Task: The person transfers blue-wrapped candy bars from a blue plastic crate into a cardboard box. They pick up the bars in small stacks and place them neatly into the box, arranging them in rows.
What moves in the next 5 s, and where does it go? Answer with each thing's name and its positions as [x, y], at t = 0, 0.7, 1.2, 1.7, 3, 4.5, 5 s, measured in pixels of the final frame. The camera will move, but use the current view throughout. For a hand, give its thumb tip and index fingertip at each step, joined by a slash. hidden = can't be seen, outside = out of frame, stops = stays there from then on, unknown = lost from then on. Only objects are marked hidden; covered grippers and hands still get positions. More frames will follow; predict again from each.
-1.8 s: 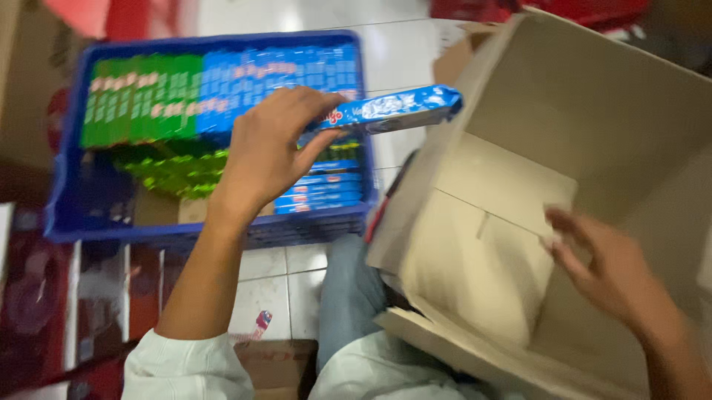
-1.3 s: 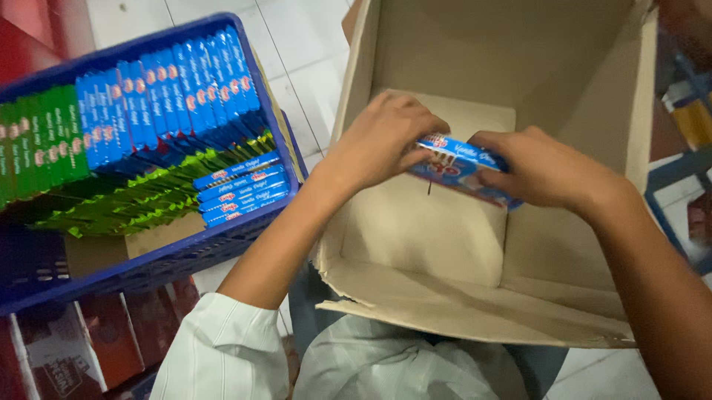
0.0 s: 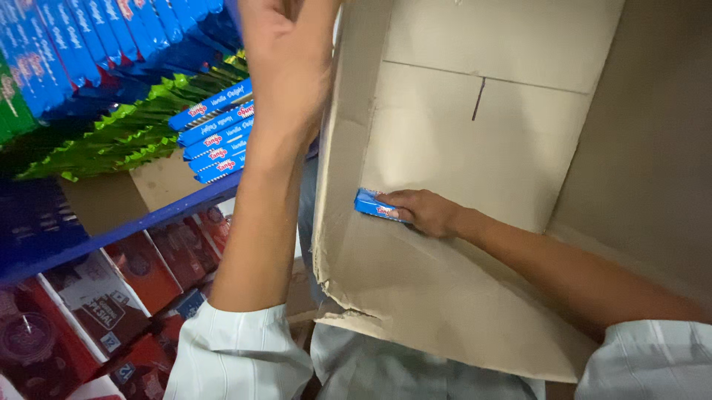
blue Tango wafer bar: [387, 209] [411, 229] stops
blue Tango wafer bar: [214, 104] [214, 104] [214, 104] [207, 115] [176, 260] [396, 197] [395, 198]
left hand: outside [268, 67]/[274, 44] [209, 115]/[212, 91] [226, 120]/[226, 86] [271, 133]/[243, 73] [422, 58]/[432, 22] [417, 59]/[424, 27]
right hand: [391, 217]/[377, 202] [421, 194]/[418, 176] [549, 174]/[531, 141] [565, 187]/[546, 147] [579, 128]/[549, 115] [408, 214]/[391, 191] [397, 221]/[383, 191]

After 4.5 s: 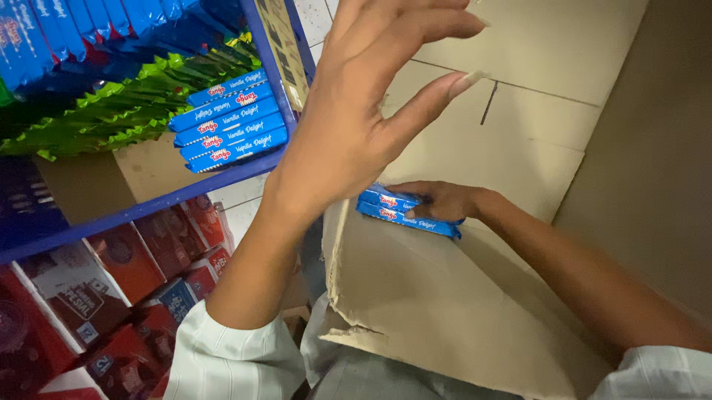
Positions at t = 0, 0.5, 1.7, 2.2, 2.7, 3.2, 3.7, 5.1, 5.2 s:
blue Tango wafer bar: [228, 88] [228, 88] [226, 98] [202, 99] [76, 129] [506, 182] [504, 219] [401, 199] [403, 201]
left hand: [462, 76]/[474, 36] [455, 77]/[465, 41] [223, 122]/[217, 103] [194, 121]/[170, 98] outside [539, 136]/[561, 59] [574, 181]/[569, 115] [483, 87]/[516, 38] [485, 92]/[519, 41]
right hand: [407, 220]/[390, 193] [395, 225]/[382, 192] [571, 167]/[561, 131] [582, 177]/[570, 137] [529, 249]/[513, 202] [542, 289]/[492, 278] [513, 242]/[472, 243] [398, 206]/[396, 196] [396, 199]/[392, 198]

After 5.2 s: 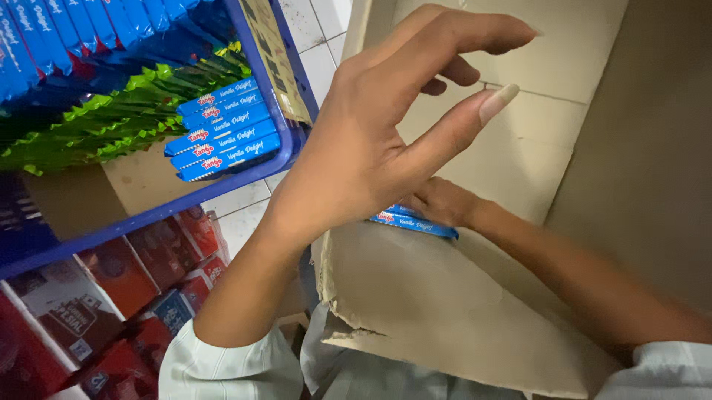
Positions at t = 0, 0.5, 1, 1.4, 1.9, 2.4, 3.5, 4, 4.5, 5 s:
stack of three blue wafer bars: hidden hidden hidden hidden [221, 116] [221, 116] [221, 116] [235, 128] [233, 123] [190, 86]
left hand: [495, 99]/[525, 49] [500, 105]/[524, 57] [494, 105]/[520, 61] [491, 105]/[520, 61] [493, 108]/[519, 52] [495, 110]/[526, 55] [187, 116]/[187, 93] [244, 178]/[237, 118] [215, 173]/[197, 108] [162, 205]/[51, 67]
right hand: [396, 203]/[392, 202] [400, 198]/[401, 203] [399, 237]/[403, 195] [399, 237]/[403, 194] [392, 235]/[394, 188] [389, 235]/[393, 189] [527, 216]/[526, 174] [545, 203]/[538, 165] [533, 200]/[533, 160] [574, 199]/[577, 140]

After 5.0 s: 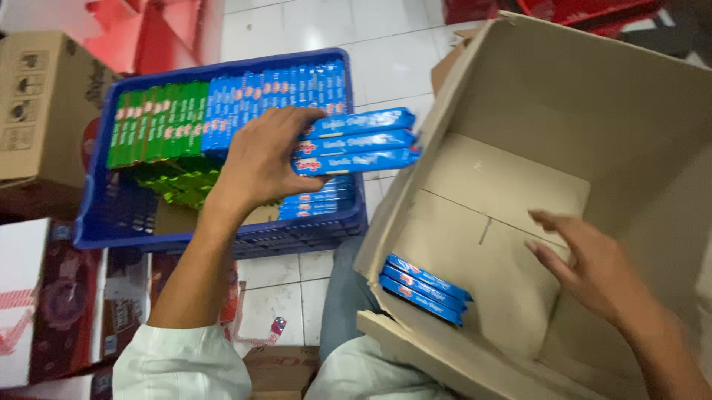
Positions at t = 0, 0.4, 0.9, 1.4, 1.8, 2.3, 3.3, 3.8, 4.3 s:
stack of three blue wafer bars: [354, 142] [518, 215] [496, 254] [433, 258] [428, 261] [421, 259] hidden hidden hidden
left hand: [320, 185]/[324, 122] [464, 235]/[507, 175] [373, 159]/[366, 131] [334, 177]/[324, 155] [335, 179]/[327, 158] [331, 188]/[325, 170] [314, 211]/[322, 185] [317, 213]/[323, 184] [320, 215]/[329, 189]
right hand: [535, 254]/[535, 221] [527, 275]/[572, 179] [514, 291]/[517, 246] [450, 283]/[447, 250] [432, 281]/[435, 251] [411, 267]/[426, 242] [451, 308]/[448, 276] unknown

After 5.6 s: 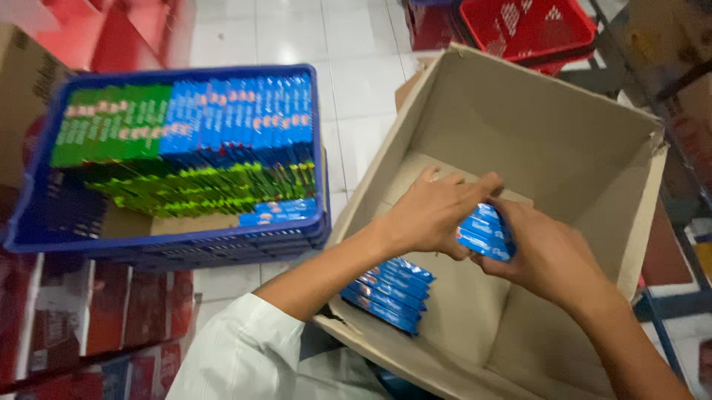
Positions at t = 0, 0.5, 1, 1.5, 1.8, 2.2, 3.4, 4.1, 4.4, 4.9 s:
stack of three blue wafer bars: [481, 230] [453, 246] [397, 243] [389, 239] [389, 240] [396, 251] hidden [398, 242] stops
stack of three blue wafer bars: hidden hidden [295, 208] [295, 208] [295, 208] [295, 208] [293, 225] [277, 164] [351, 148] [459, 257]
left hand: [467, 259]/[492, 201] [340, 154]/[333, 138] [295, 176]/[289, 165] [299, 176]/[293, 167] [296, 176]/[290, 168] [280, 185]/[281, 180] [272, 244]/[299, 212] [247, 205]/[252, 144] [301, 197]/[313, 121] [454, 263]/[476, 271]
right hand: [481, 269]/[487, 212] [469, 275]/[472, 248] [403, 264]/[406, 239] [372, 253]/[388, 226] [366, 259]/[384, 228] [372, 268]/[386, 236] [436, 282]/[432, 270] [459, 273]/[450, 248] [501, 285]/[498, 257] [520, 260]/[480, 262]

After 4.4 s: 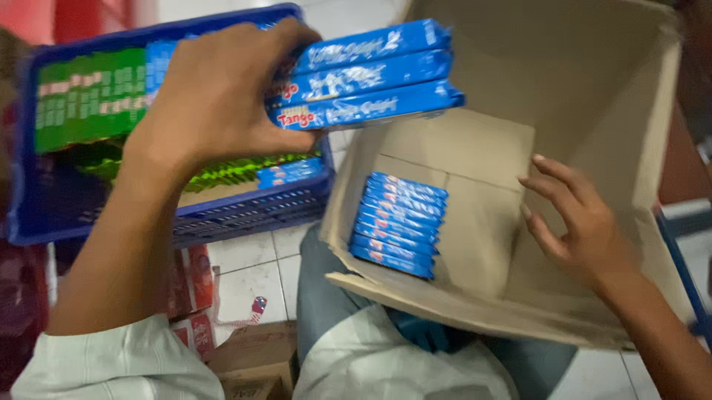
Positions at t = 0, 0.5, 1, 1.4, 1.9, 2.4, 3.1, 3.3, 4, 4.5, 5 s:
stack of three blue wafer bars: [362, 78] [512, 191] [479, 181] [456, 140] [416, 141] [416, 139] [424, 119] [421, 124] [426, 117] [433, 119] [434, 112]
left hand: [312, 142]/[315, 50] [479, 198]/[505, 203] [401, 162]/[458, 129] [419, 142]/[429, 89] [419, 124]/[425, 79] [427, 110]/[424, 73] [428, 103]/[424, 71] [429, 104]/[426, 72] [433, 100]/[429, 69] stops
right hand: [530, 214]/[526, 186] [552, 186]/[503, 196] [463, 220]/[471, 196] [457, 187]/[472, 150] [425, 188]/[421, 152] [413, 183]/[415, 157] [418, 170]/[415, 143] [408, 179]/[407, 152] [388, 189]/[407, 154] [458, 167]/[458, 173] [436, 170]/[465, 158]

